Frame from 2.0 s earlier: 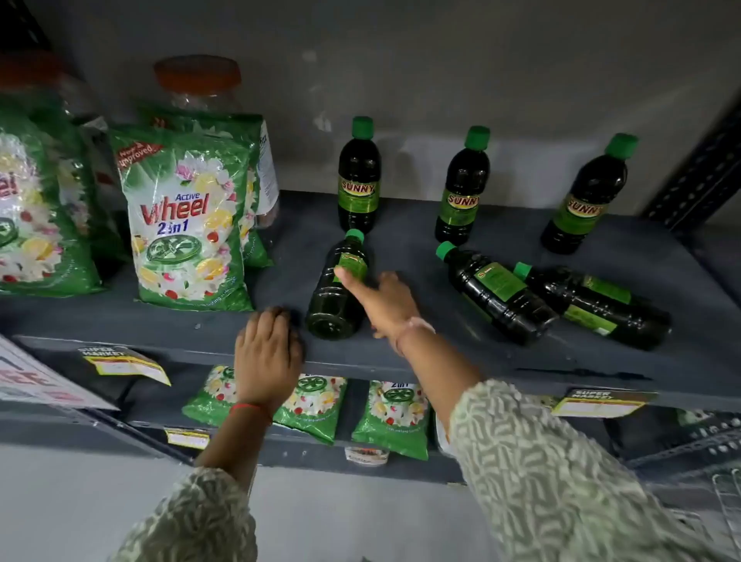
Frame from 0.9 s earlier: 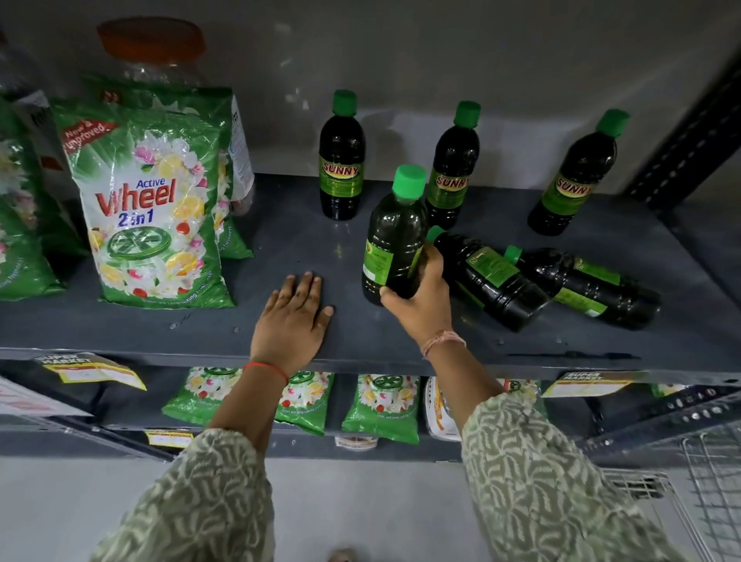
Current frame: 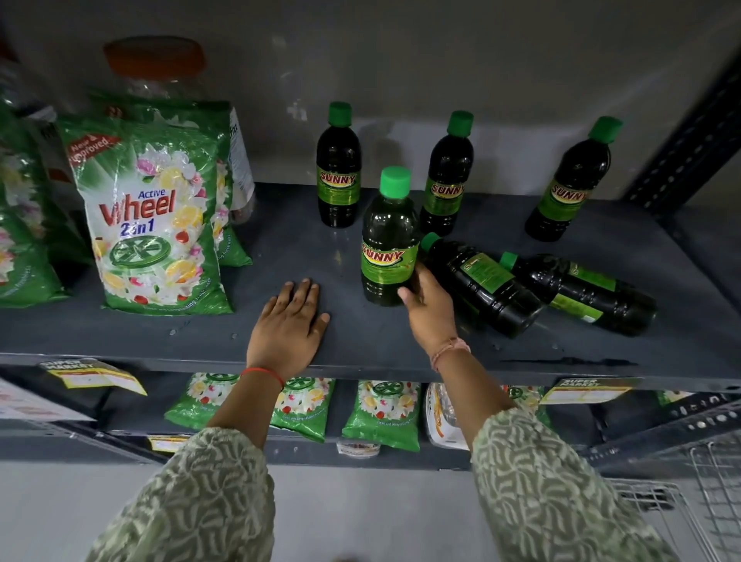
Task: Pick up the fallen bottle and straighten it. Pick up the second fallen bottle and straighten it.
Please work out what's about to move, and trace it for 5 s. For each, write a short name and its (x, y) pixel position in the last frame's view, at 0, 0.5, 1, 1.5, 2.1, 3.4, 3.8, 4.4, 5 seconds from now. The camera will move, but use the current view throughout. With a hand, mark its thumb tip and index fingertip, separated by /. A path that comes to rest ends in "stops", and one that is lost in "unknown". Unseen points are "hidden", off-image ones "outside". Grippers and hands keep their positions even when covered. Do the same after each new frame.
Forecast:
dark Sunny bottle with green cap: (389, 240) (395, 245) (405, 291) stops
dark Sunny bottle with green cap: (484, 284) (484, 284) (484, 284) (475, 272) (482, 248) (472, 247) (477, 261) (485, 295) (483, 297)
dark Sunny bottle with green cap: (584, 293) (584, 293) (584, 293) (584, 293) (584, 293) (584, 293) (584, 293) (584, 293) (548, 270)
left hand: (325, 309)/(314, 279) (325, 312)/(315, 279) (326, 312)/(316, 282) (344, 312)/(333, 281) (342, 313)/(332, 282) (343, 313)/(333, 281) (343, 314)/(333, 283) (343, 313)/(332, 283) (345, 319)/(337, 288)
right hand: (397, 289)/(408, 259) (385, 306)/(405, 270) (395, 356)/(417, 320) (458, 295)/(504, 265) (442, 286)/(510, 263) (463, 285)/(495, 267) (450, 321)/(477, 292) (459, 362)/(491, 319) (529, 304)/(563, 266)

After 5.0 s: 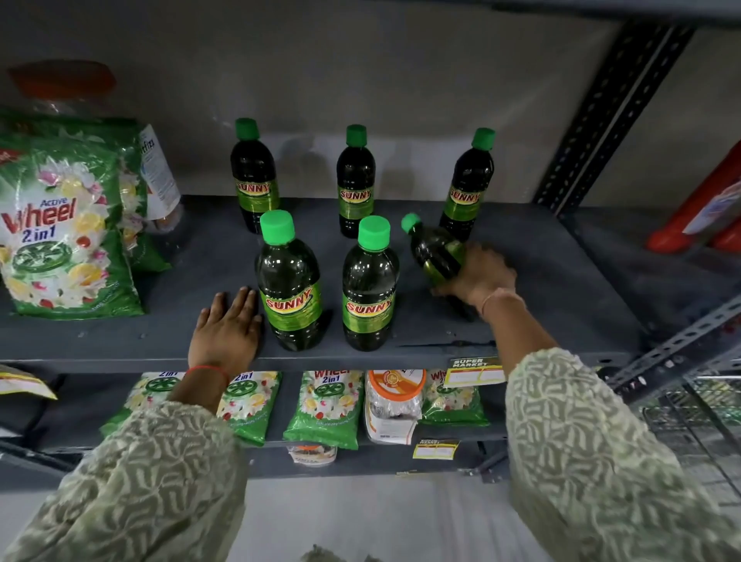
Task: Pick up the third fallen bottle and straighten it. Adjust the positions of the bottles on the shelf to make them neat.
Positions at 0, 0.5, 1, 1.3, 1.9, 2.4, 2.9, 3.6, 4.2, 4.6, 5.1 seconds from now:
dark Sunny bottle with green cap: (289, 284) (289, 284) (289, 284) (289, 284) (289, 284) (289, 284) (289, 284) (289, 284) (289, 284) (289, 284) (257, 278)
dark Sunny bottle with green cap: (442, 261) (445, 237) (441, 241) (439, 238) (440, 245) (447, 281) (448, 289) (448, 288) (528, 289) (534, 289) (534, 289)
left hand: (257, 315)/(251, 287) (257, 315)/(251, 287) (256, 315)/(252, 287) (257, 316)/(252, 286) (258, 314)/(252, 286) (259, 314)/(251, 286) (257, 313)/(249, 285) (386, 336)/(338, 305) (397, 334)/(364, 304) (348, 357)/(289, 342) (290, 329)/(251, 310)
right hand: (425, 292)/(459, 258) (422, 274)/(458, 249) (432, 290)/(452, 260) (404, 291)/(457, 258) (410, 299)/(449, 281) (414, 333)/(458, 319) (411, 339)/(454, 329) (420, 345)/(457, 306) (492, 341)/(524, 312) (451, 363)/(491, 333) (362, 339)/(388, 303)

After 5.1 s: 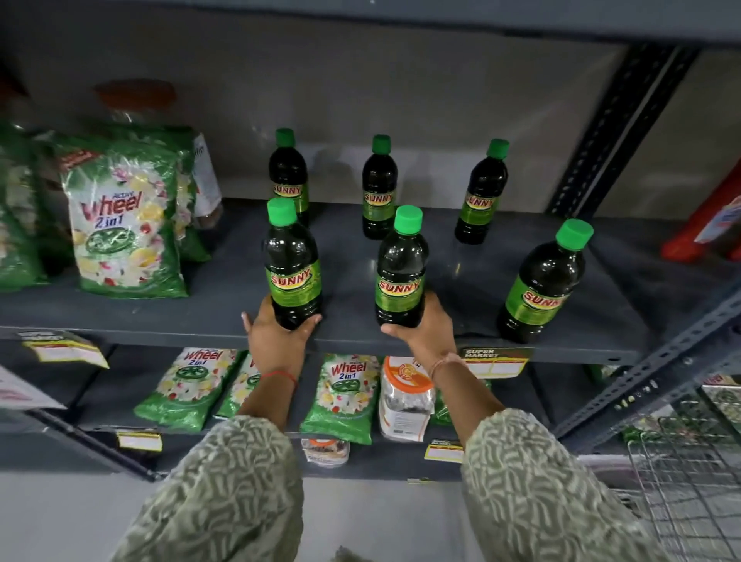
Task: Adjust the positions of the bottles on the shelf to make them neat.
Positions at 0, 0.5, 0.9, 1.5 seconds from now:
dark Sunny bottle with green cap: (292, 265) (250, 264) (246, 271) (244, 272)
left hand: (317, 315)/(283, 296) (280, 315)/(245, 296) (272, 325)/(243, 303) (272, 327)/(239, 310)

